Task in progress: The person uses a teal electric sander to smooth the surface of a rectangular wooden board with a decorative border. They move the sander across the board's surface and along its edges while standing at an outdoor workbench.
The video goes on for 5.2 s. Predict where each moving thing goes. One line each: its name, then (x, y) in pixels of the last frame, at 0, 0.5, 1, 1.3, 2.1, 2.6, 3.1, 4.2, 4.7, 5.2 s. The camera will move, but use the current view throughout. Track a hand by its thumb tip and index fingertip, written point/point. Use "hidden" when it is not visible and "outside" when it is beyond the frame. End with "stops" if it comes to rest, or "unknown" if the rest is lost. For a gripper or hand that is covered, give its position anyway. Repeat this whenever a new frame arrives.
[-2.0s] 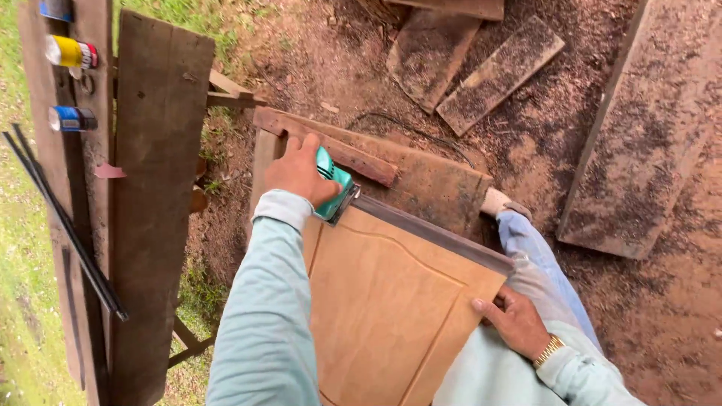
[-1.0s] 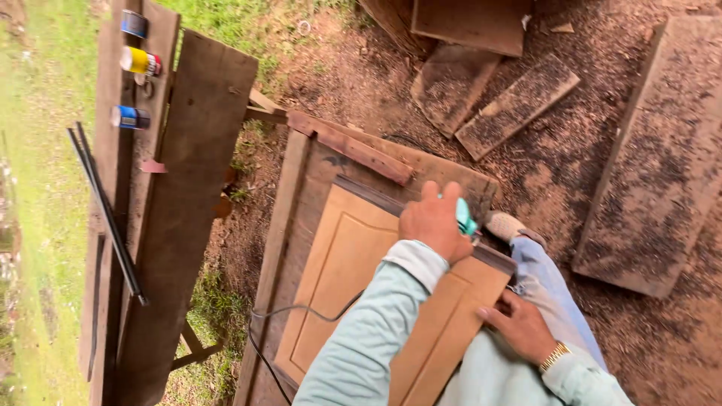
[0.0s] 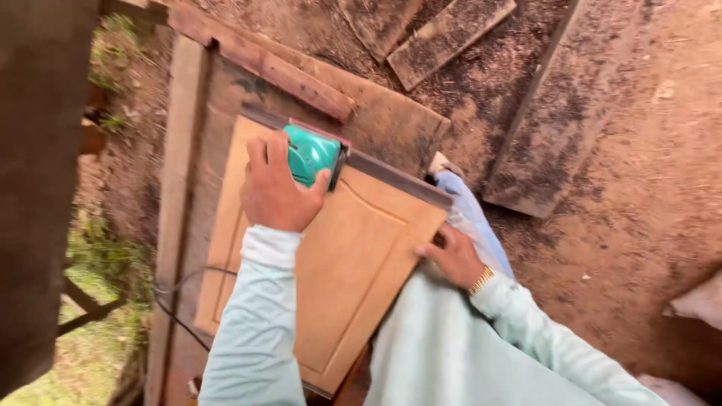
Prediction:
teal electric sander: (311, 157) (355, 301) (335, 362) outside (402, 269) (380, 343) outside (403, 283) (348, 381) outside
black sander power cord: (192, 274) (202, 348) (216, 373) (232, 381) (263, 344) (278, 381) outside (261, 353) outside outside
left hand: (325, 179)/(287, 144) (375, 324)/(349, 298) (362, 374)/(336, 354) outside (450, 283)/(439, 270) (426, 354)/(408, 348) outside (452, 289)/(436, 277) (377, 393)/(350, 374) outside
right hand: (421, 251)/(421, 233) (450, 233)/(441, 223) (430, 257)/(429, 243) (416, 241)/(415, 220) (476, 295)/(459, 255) (449, 358)/(427, 324) outside (500, 288)/(491, 268) (383, 349)/(375, 329) (416, 314)/(419, 304)

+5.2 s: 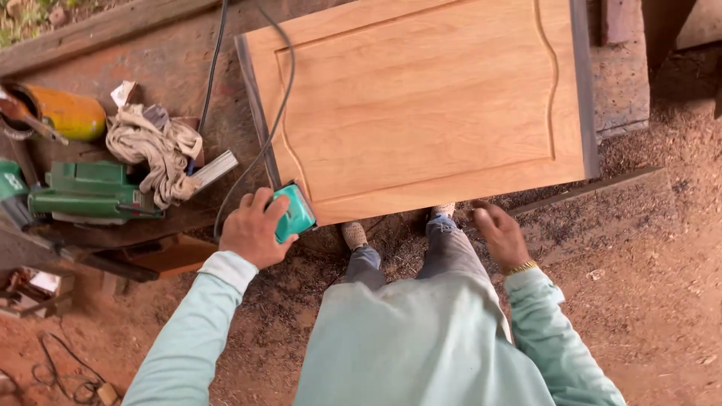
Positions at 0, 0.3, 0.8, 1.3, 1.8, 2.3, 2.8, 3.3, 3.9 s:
teal electric sander: (290, 212) (356, 192) (368, 190) (351, 191) (485, 169) (350, 187) (350, 193) (456, 180) (426, 190)
black sander power cord: (282, 107) (290, 90) (309, 80) (307, 78) (340, 74) (305, 92) (308, 89) (360, 75) (364, 74)
left hand: (296, 237)/(288, 201) (355, 223)/(358, 191) (364, 221)/(371, 189) (345, 221)/(357, 189) (465, 201)/(504, 172) (337, 217)/(359, 190) (333, 220)/(360, 197) (427, 203)/(470, 189) (398, 218)/(441, 204)
right hand: (484, 209)/(477, 209) (463, 200)/(450, 202) (533, 208)/(519, 202) (589, 193)/(591, 180) (595, 182)/(588, 186) (593, 177)/(588, 182) (601, 183)/(596, 187) (596, 195)/(591, 198) (601, 195)/(597, 199)

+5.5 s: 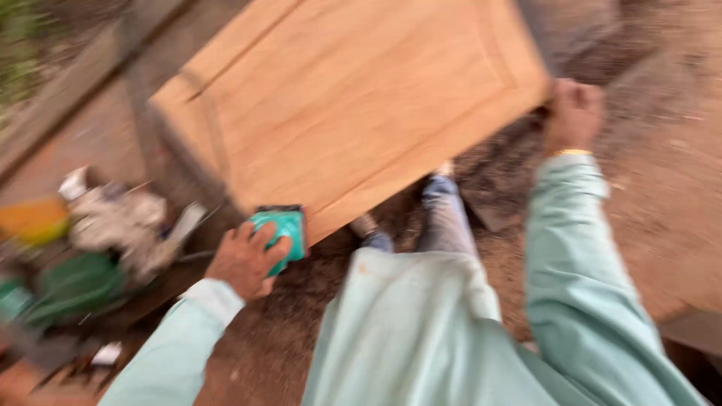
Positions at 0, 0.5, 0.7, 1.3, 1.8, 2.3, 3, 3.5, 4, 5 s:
teal electric sander: (279, 235) (377, 172) (367, 179) (340, 201) (403, 144) (253, 239) (350, 143) (445, 26) (345, 119) (253, 272)
black sander power cord: (212, 130) (218, 129) (221, 128) (228, 127) (225, 149) (201, 140) (228, 187) (273, 140) (239, 149) (217, 134)
left hand: (267, 277)/(289, 240) (363, 203)/(387, 170) unknown
right hand: (563, 80)/(570, 89) (562, 100)/(559, 102) (564, 99)/(560, 102) (565, 76)/(566, 76) (421, 92)/(425, 65) (216, 263)/(233, 241) (334, 154)/(354, 139) outside/(471, 1) (334, 96)/(359, 98) (261, 180)/(245, 177)

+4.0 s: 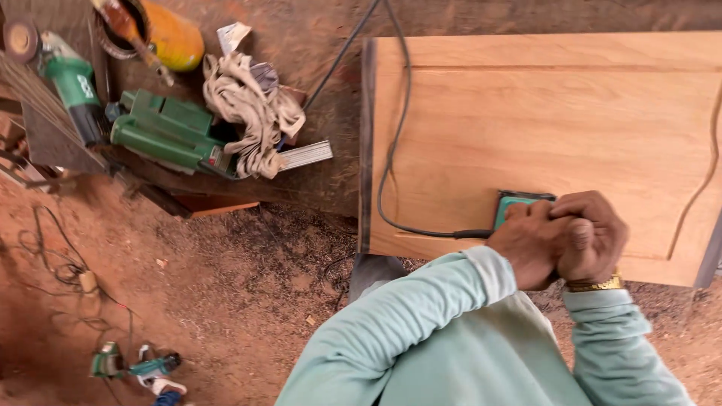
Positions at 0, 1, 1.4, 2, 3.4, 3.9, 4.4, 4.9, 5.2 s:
teal electric sander: (522, 211) (352, 264) (330, 171) (350, 82) (337, 185) (346, 234) (346, 240) (352, 192) (349, 144)
black sander power cord: (395, 141) (403, 124) (480, 139) (469, 133) (445, 132) (436, 139) (439, 141) (454, 133) (462, 127)
left hand: (557, 256)/(573, 230) (345, 289)/(358, 253) (323, 178)/(301, 151) (357, 76)/(310, 55) (343, 185)/(301, 160) (349, 237)/(311, 220) (352, 242)/(316, 233) (355, 193)/(318, 187) (353, 139)/(315, 135)
right hand: (579, 221)/(557, 214) (396, 184)/(389, 172) (460, 187)/(462, 178) (446, 176)/(461, 138) (431, 166)/(441, 152) (435, 168)/(429, 161) (435, 164)/(433, 158) (437, 157)/(447, 149) (444, 143)/(458, 137)

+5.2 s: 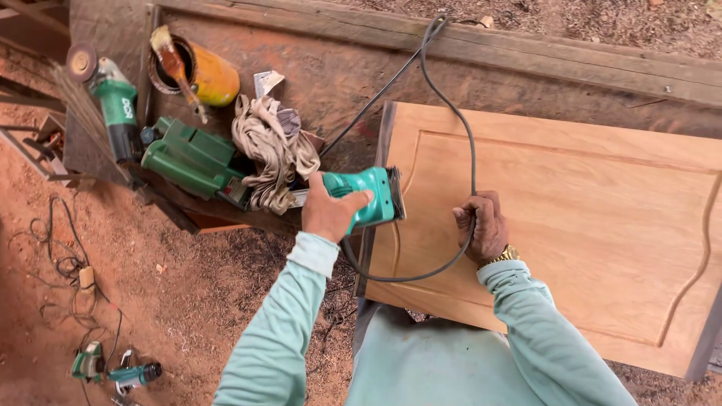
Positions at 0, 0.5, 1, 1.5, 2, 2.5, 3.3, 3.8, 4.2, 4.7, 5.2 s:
teal electric sander: (365, 197) (384, 104) (361, 198) (350, 267) (370, 199) (348, 246) (369, 151) (399, 124) (391, 112) (380, 142) (379, 151)
black sander power cord: (474, 194) (478, 190) (478, 173) (447, 186) (459, 186) (449, 192) (453, 182) stops
left hand: (370, 194)/(335, 186) (386, 96)/(340, 82) (364, 198)/(329, 184) (367, 279)/(327, 258) (386, 213)/(356, 178) (362, 262)/(334, 228) (378, 164)/(349, 129) (405, 138)/(387, 94) (397, 128)/(377, 86) (386, 161)/(368, 118) (384, 165)/(369, 120)
right hand: (456, 207)/(470, 203) (458, 208)/(472, 204) (458, 190)/(470, 188) (434, 206)/(441, 201) (441, 202)/(452, 196) (428, 206)/(444, 201) (434, 201)/(447, 194) (434, 200)/(446, 192) stops

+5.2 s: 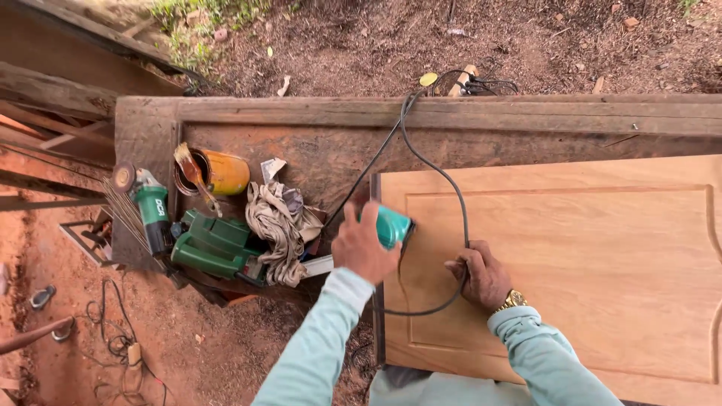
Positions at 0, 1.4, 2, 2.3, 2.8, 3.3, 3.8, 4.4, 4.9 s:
teal electric sander: (389, 228) (385, 305) (383, 307) (377, 294) (375, 319) (384, 303) (407, 300) (404, 329) (396, 354)
black sander power cord: (466, 241) (474, 248) (474, 248) (470, 250) (464, 251) (463, 247) (467, 281) (475, 296) (468, 295)
left hand: (397, 239)/(374, 204) (400, 324)/(374, 293) (399, 323)/(372, 296) (391, 308)/(360, 281) (388, 335)/(361, 305) (396, 324)/(376, 295) (420, 319)/(398, 294) (419, 345)/(387, 320) (414, 369)/(380, 345)
right hand: (449, 262)/(462, 253) (450, 275)/(470, 261) (453, 272)/(470, 262) (452, 274)/(466, 266) (449, 268)/(462, 263) (448, 265)/(460, 261) (458, 312)/(465, 301) (460, 340)/(472, 314) (453, 341)/(467, 315)

